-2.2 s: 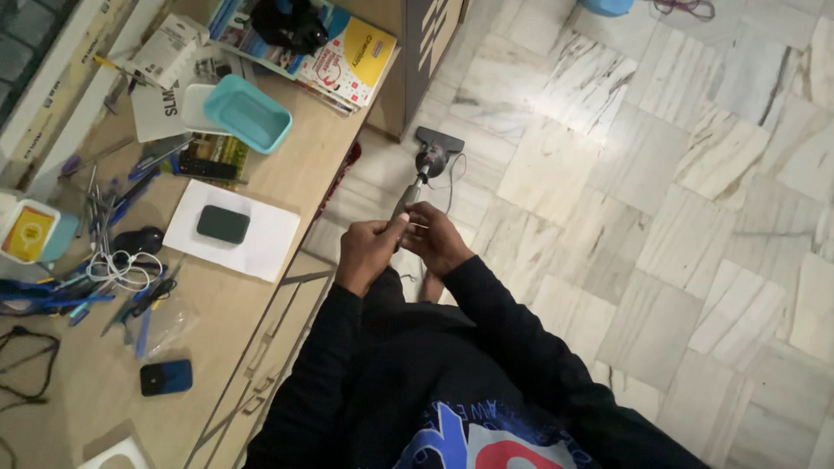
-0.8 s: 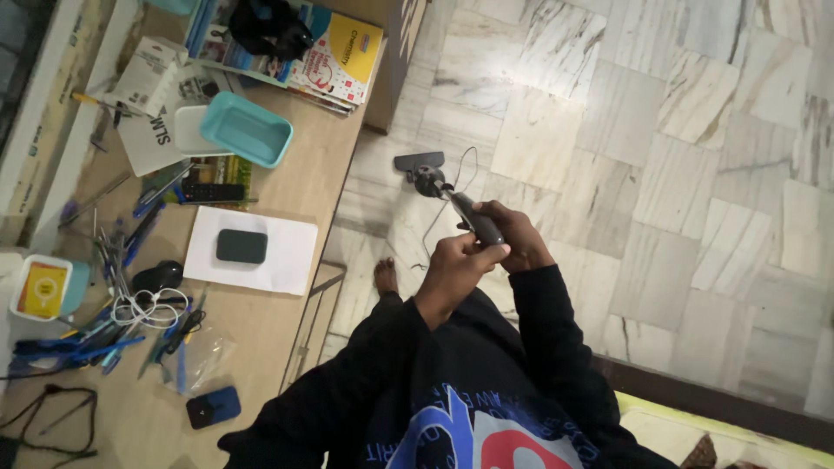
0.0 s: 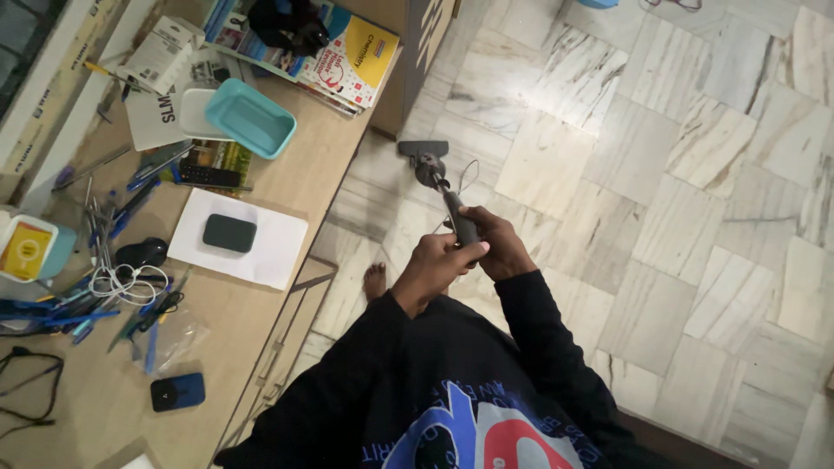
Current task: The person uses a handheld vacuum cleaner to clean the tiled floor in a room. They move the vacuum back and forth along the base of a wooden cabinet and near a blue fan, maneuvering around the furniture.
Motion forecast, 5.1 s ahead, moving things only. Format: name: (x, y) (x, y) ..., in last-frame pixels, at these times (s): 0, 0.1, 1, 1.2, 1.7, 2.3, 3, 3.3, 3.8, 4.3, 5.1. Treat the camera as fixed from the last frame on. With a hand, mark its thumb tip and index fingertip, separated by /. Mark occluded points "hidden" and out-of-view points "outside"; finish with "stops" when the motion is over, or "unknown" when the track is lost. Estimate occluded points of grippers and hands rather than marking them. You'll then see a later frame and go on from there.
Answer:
gray stick vacuum cleaner: (442, 185) (443, 187) (437, 189) (436, 191) (438, 178) (434, 184) (437, 184) (436, 174) (429, 155) (422, 148) (405, 149)
left hand: (483, 246)/(475, 259) (482, 243)/(472, 258) (467, 245)/(453, 257) (468, 243)/(458, 251) (467, 232)/(458, 248) (462, 229)/(456, 243) (472, 238)/(454, 251) (469, 230)/(452, 242) (452, 222)/(439, 228) (450, 208)/(436, 214) (425, 203)/(421, 216)
right hand: (467, 207)/(459, 219) (469, 210)/(455, 223) (457, 208)/(441, 217) (465, 207)/(446, 214) (462, 203)/(442, 213) (463, 203)/(447, 208) (467, 206)/(448, 210) (466, 198)/(448, 203) (449, 190)/(431, 195) (447, 175)/(432, 178) (441, 180)/(424, 183)

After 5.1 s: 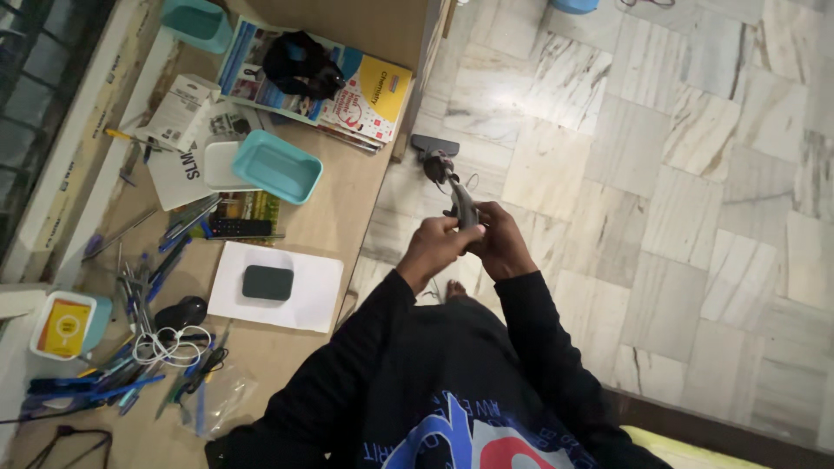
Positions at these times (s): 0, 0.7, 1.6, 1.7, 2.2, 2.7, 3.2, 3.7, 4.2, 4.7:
gray stick vacuum cleaner: (450, 177) (459, 153) (474, 112) (474, 108) (477, 122) (479, 142) (496, 141) (483, 131) (484, 135) (484, 113)
left hand: (480, 229)/(472, 241) (480, 209)/(473, 215) (495, 167)/(481, 178) (494, 168)/(482, 176) (501, 175)/(484, 190) (523, 185)/(496, 203) (561, 173)/(536, 180) (531, 173)/(508, 184) (535, 165)/(513, 174) (521, 150)/(501, 166)
right hand: (485, 204)/(467, 207) (479, 187)/(466, 188) (484, 153)/(470, 152) (482, 154)/(466, 154) (488, 153)/(472, 161) (502, 158)/(487, 166) (529, 146)/(512, 150) (509, 143)/(497, 150) (518, 143)/(499, 147) (505, 134)/(489, 138)

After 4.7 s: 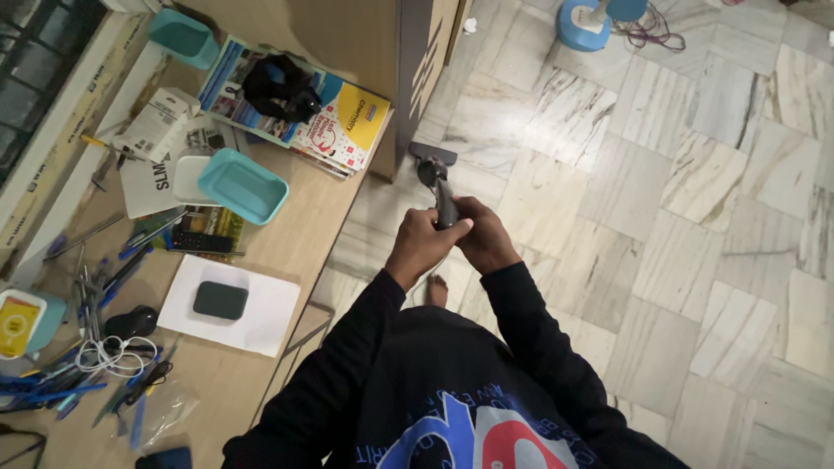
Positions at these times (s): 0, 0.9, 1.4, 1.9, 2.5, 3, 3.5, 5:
gray stick vacuum cleaner: (439, 180) (453, 149) (450, 145) (447, 137) (432, 151) stops
left hand: (469, 224)/(451, 235) (481, 188)/(460, 202) (480, 192)/(456, 190) (465, 200)/(453, 200) (474, 185)/(449, 184) (463, 198)/(438, 190) (460, 215)/(434, 205) (424, 208)/(424, 216)
right hand: (464, 199)/(448, 202) (471, 169)/(458, 173) (461, 167)/(451, 175) (454, 172)/(441, 176) (454, 155)/(442, 163) (444, 165)/(436, 176) (442, 182)/(431, 188) (430, 188)/(415, 194)

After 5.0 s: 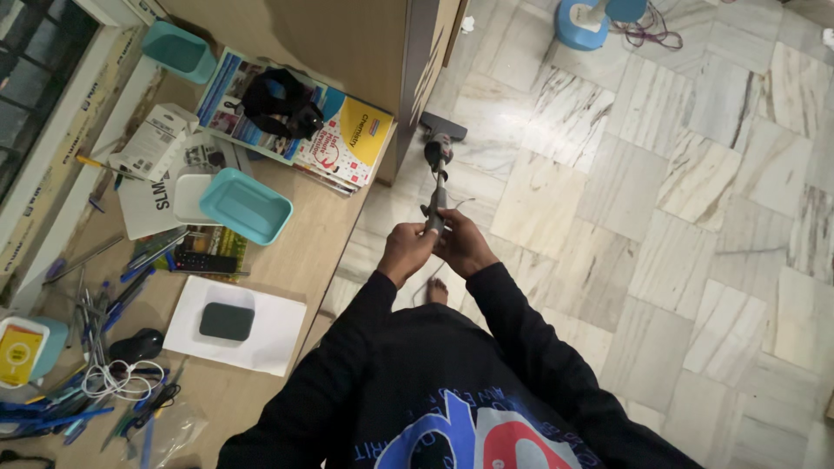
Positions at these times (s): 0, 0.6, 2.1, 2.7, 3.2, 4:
gray stick vacuum cleaner: (439, 169) (438, 181) (464, 162) (469, 174) (471, 157) (456, 133)
left hand: (436, 229)/(434, 236) (433, 230)/(430, 241) (461, 232)/(460, 240) (458, 228)/(456, 238) (460, 220)/(455, 223) (449, 203)/(445, 211)
right hand: (441, 208)/(426, 214) (453, 215)/(437, 221) (470, 211)/(456, 214) (474, 214)/(463, 218) (473, 202)/(460, 206) (459, 182)/(449, 185)

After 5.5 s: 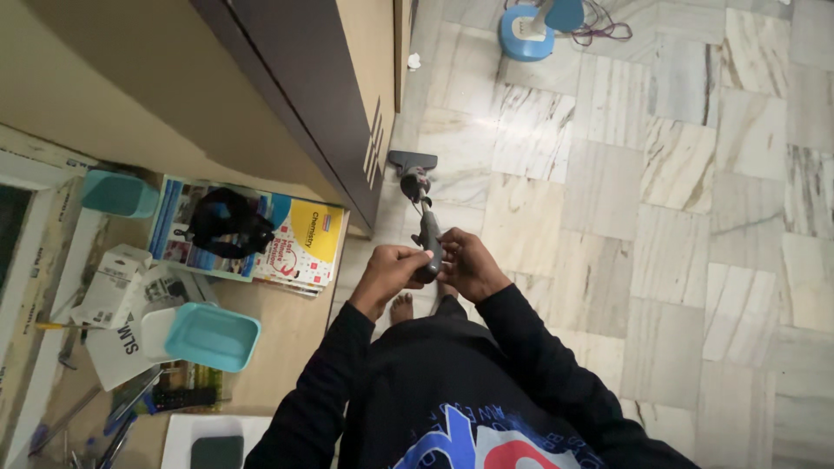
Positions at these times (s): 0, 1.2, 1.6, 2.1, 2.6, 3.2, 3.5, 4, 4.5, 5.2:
gray stick vacuum cleaner: (422, 203) (433, 184) (432, 189) (434, 177) (436, 180) (434, 167) (436, 168) (442, 156) (447, 167) (445, 150)
left hand: (428, 253)/(431, 259) (428, 237)/(439, 244) (427, 233)/(437, 245) (430, 226)/(437, 236) (432, 225)/(438, 241) (429, 220)/(432, 235) (437, 221)/(440, 232) (439, 215)/(442, 224) (442, 227)/(444, 233) (440, 220)/(438, 227)
right hand: (445, 235)/(437, 243) (446, 218)/(439, 225) (443, 213)/(439, 226) (444, 211)/(437, 219) (451, 211)/(439, 217) (445, 213)/(436, 217) (447, 210)/(441, 219) (452, 204)/(442, 208) (456, 217)/(447, 221) (451, 215)/(444, 216)

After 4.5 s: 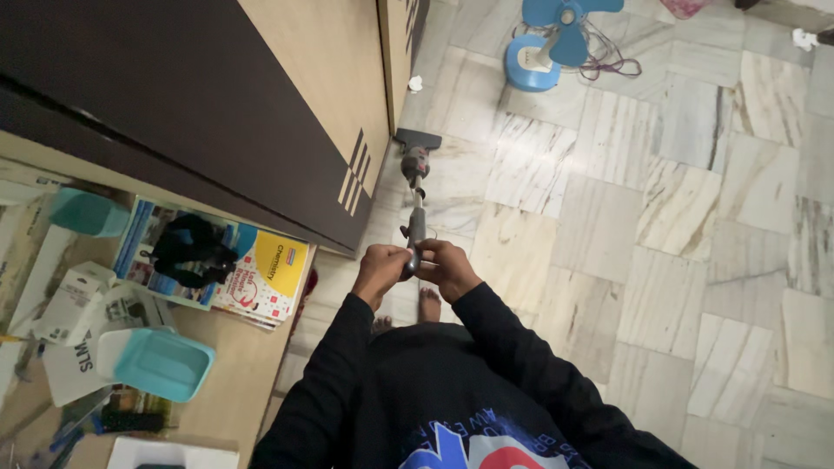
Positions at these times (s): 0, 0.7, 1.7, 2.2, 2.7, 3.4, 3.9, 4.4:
gray stick vacuum cleaner: (418, 191) (424, 171) (428, 146) (419, 158) (425, 146) (427, 144) (422, 157) (426, 148)
left hand: (408, 252)/(412, 258) (415, 242)/(413, 248) (420, 189)/(417, 194) (420, 177)/(414, 190) (419, 169)/(416, 173) (423, 164)/(416, 173) (420, 136)/(406, 150) (427, 160)/(428, 164)
right hand: (424, 243)/(416, 246) (426, 237)/(420, 238) (436, 183)/(431, 189) (425, 176)/(426, 180) (426, 160)/(425, 165) (437, 162)/(433, 172) (444, 145)/(432, 153) (457, 148)/(443, 152)

